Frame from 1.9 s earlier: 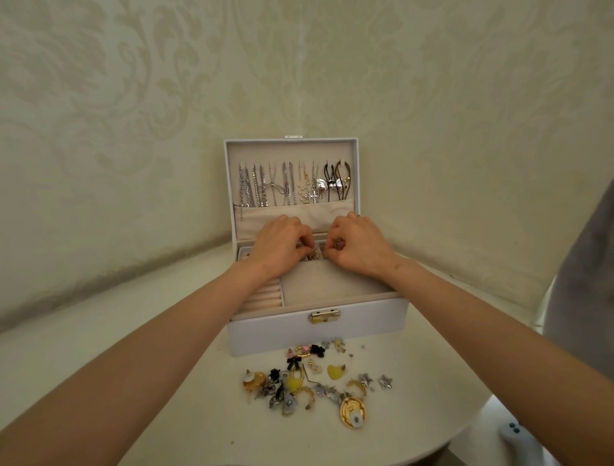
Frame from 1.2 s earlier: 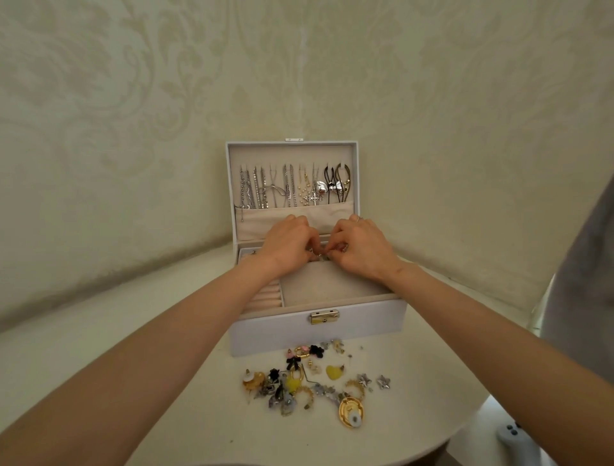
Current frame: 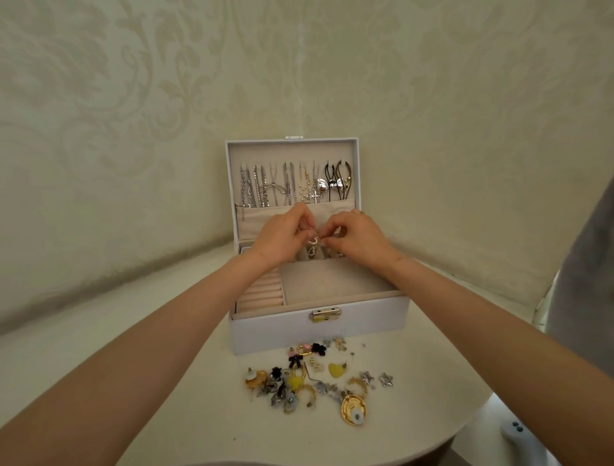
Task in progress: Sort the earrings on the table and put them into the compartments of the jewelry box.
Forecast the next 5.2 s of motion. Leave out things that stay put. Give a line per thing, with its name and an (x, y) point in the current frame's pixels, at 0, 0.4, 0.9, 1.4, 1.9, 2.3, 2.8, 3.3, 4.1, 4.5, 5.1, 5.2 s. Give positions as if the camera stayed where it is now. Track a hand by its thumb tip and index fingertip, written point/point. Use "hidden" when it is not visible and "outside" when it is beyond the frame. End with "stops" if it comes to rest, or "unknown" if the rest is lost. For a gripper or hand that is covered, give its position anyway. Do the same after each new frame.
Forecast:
pink earring with black bow: (318, 350) (318, 350) (318, 350) (318, 350) (318, 350) (318, 350) (316, 346) (317, 322) (287, 287) (289, 264) hidden hidden
pink earring with black bow: (296, 360) (296, 360) (296, 360) (296, 360) (296, 360) (296, 360) (296, 360) (296, 360) (297, 360) (309, 276) (300, 232) (300, 234)
small pale gold earring: (315, 239) (316, 232) (318, 242) (317, 253) stops
left hand: (313, 231)/(313, 227) (313, 232)/(312, 229) (312, 248)/(314, 234) (311, 251)/(316, 243) (307, 239)/(313, 235) (317, 257)/(309, 252) (289, 337)/(293, 331) (318, 334)/(314, 313) (290, 291)/(285, 289) (289, 267)/(291, 261) (300, 237)/(295, 239) (299, 237)/(293, 242)
right hand: (318, 242)/(318, 238) (325, 234)/(322, 231) (323, 240)/(320, 238) (321, 248)/(324, 249) (325, 245)/(324, 247) (321, 247)/(319, 246) (308, 338)/(305, 335) (317, 323)/(310, 321) (287, 336)/(282, 337) (300, 263)/(305, 263) (302, 231)/(301, 223) (298, 236)/(297, 226)

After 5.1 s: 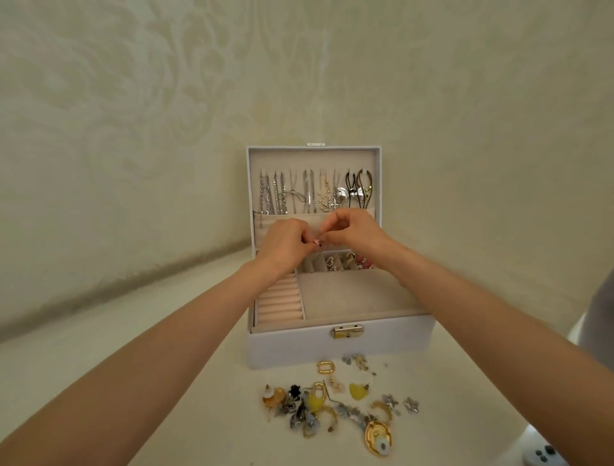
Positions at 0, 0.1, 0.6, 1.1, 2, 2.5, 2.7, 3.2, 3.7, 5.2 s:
pink earring with black bow: hidden hidden hidden hidden (326, 250) (321, 248) (322, 256) (323, 266) hidden (324, 267)
pink earring with black bow: (319, 242) (319, 244) (320, 252) (321, 260) (320, 264) stops
black flower earring: (295, 391) (295, 391) (295, 391) (295, 391) (295, 391) (295, 391) (295, 391) (295, 391) (295, 391) (309, 387)
left hand: (319, 247)/(313, 249) (318, 247)/(312, 252) (319, 254)/(317, 252) (317, 253)/(318, 253) (324, 247)/(322, 238) (321, 254)/(324, 244) (322, 260)/(323, 254) (313, 255)/(322, 253) (325, 266)/(317, 261) (281, 408)/(278, 401)
right hand: (321, 241)/(321, 233) (317, 246)/(317, 236) (340, 254)/(322, 244) (332, 262)/(321, 246) (324, 253)/(325, 241) (332, 248)/(329, 246) (332, 257)/(330, 255) (330, 267)/(327, 262) (324, 267)/(325, 263) (308, 373)/(307, 372)

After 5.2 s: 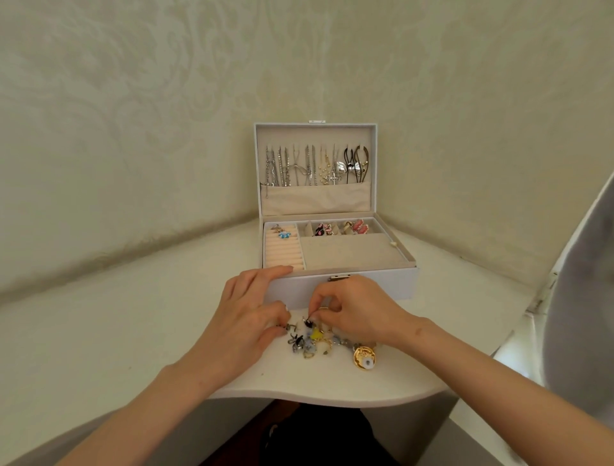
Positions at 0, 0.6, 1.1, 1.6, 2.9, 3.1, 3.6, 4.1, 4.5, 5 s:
gold hoop earring: (324, 346) (324, 346) (324, 346) (326, 348) (382, 294) (379, 291) (381, 290) (361, 236) (324, 216) (323, 206)
gold hoop earring: (368, 340) (368, 340) (368, 340) hidden (369, 341) (379, 344) (377, 341) (336, 234) (308, 214) hidden
black flower earring: (309, 324) (312, 303) (307, 319) stops
left hand: (285, 342)/(283, 333) (318, 313)/(311, 305) (302, 312)/(299, 309) (314, 347)/(304, 342) (378, 323)/(369, 318) (373, 310)/(365, 307) (379, 344)/(380, 337) (332, 242)/(332, 238) (306, 217)/(307, 210) (309, 213)/(314, 212)
right hand: (308, 312)/(307, 313) (315, 293)/(317, 296) (318, 296)/(314, 296) (322, 351)/(318, 346) (379, 300)/(371, 292) (378, 300)/(368, 290) (383, 291)/(372, 285) (361, 228)/(356, 223) (327, 226)/(323, 216) (325, 210)/(327, 210)

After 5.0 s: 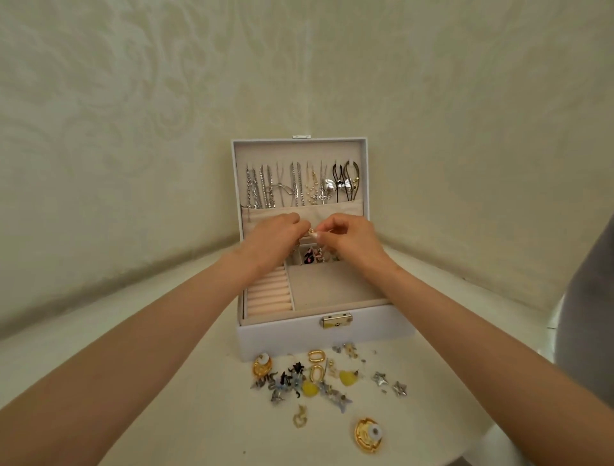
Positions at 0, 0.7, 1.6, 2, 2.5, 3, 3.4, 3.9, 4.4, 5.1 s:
beige tray cover: (339, 285) (339, 285) (339, 285) (339, 285) (339, 285) (339, 285) (339, 285) (339, 285) (341, 275) (263, 229)
gold hoop earring: (312, 233) (307, 246) (300, 257) stops
left hand: (297, 238)/(302, 235) (293, 246)/(303, 245) (294, 252)/(291, 247) (301, 255)/(294, 249) (302, 254)/(301, 242) (334, 318)/(342, 300) (331, 316)/(343, 300) (323, 310)/(334, 292) (325, 341)/(332, 302) (320, 334)/(341, 282)
right hand: (314, 235)/(316, 235) (308, 247)/(307, 242) (317, 237)/(307, 234) (330, 245)/(318, 244) (345, 254)/(336, 250) (386, 287)/(379, 287) (374, 305)/(377, 301) (380, 272)/(377, 270) (383, 259)/(387, 251) (386, 251)/(383, 248)

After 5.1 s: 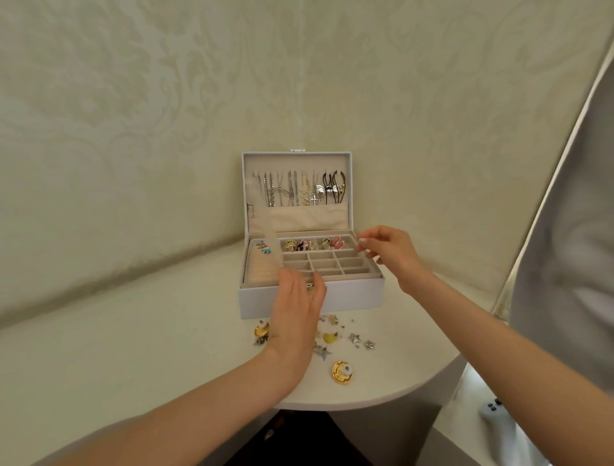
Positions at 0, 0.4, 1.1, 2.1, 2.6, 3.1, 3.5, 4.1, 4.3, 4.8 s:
beige tray cover: (264, 223) (235, 260) stops
gold disc earring: (342, 372) (342, 372) (340, 358) (365, 263) (357, 271) (359, 271) stops
gold disc earring: (262, 331) (262, 330) (261, 329) (297, 278) (349, 270) stops
gold rectangular link earring: (306, 324) (306, 324) (306, 324) (306, 324) (306, 324) (306, 324) (306, 324) (317, 306) (322, 299) (332, 283)
gold rectangular link earring: (305, 334) (305, 334) (305, 334) (305, 334) (305, 334) (305, 334) (305, 334) (306, 333) (307, 332) (335, 286)
left hand: (308, 307)/(324, 263) (307, 313)/(307, 286) (259, 320)/(264, 319) (307, 267)/(308, 269) (349, 265)/(349, 258) (353, 270)/(353, 266) (350, 259)/(348, 265) (308, 326)/(302, 318) (309, 330)/(307, 318) (317, 319)/(310, 315)
right hand: (362, 242)/(359, 239) (347, 269)/(346, 268) (335, 367)/(327, 356) (363, 272)/(361, 257) (364, 271)/(355, 268) (367, 263)/(355, 262) (366, 260)/(353, 266) (305, 315)/(295, 312) (304, 318)/(303, 313) (323, 278)/(334, 280)

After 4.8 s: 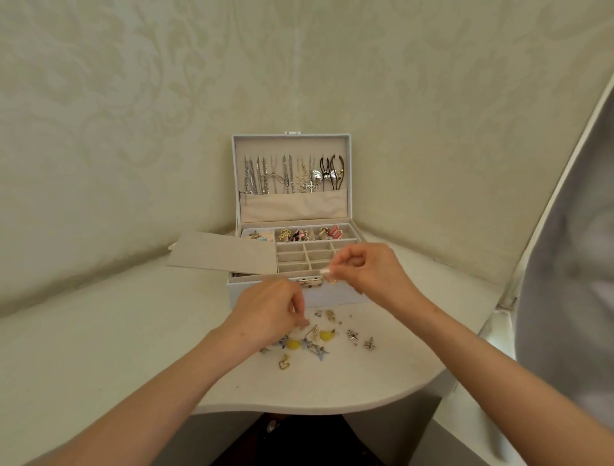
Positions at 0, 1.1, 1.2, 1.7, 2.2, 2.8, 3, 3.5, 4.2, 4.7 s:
yellow heart earring: (327, 335) (327, 335) (326, 335) (327, 332) (327, 319) (324, 316) (321, 314) (323, 268) (302, 269) hidden
yellow heart earring: (294, 344) (294, 344) (295, 343) (289, 341) (291, 340) (279, 346) (280, 346) (308, 279) (297, 272) hidden
gold rectangular link earring: (328, 277) (335, 265) stops
gold rectangular link earring: (331, 281) (334, 267) stops
left hand: (313, 315)/(305, 310) (303, 328)/(307, 322) (298, 334)/(300, 326) (289, 331)/(290, 321) (295, 314)/(293, 315) (277, 329)/(287, 322) (288, 328)/(289, 326) (312, 268)/(304, 270) (292, 254)/(294, 253) (265, 312)/(261, 306)
right hand: (319, 272)/(330, 274) (323, 328)/(324, 323) (325, 328)/(325, 323) (326, 321)/(326, 321) (322, 307)/(324, 308) (319, 304)/(319, 306) (315, 302)/(318, 304) (321, 258)/(323, 259) (299, 257)/(298, 255) (276, 320)/(268, 317)

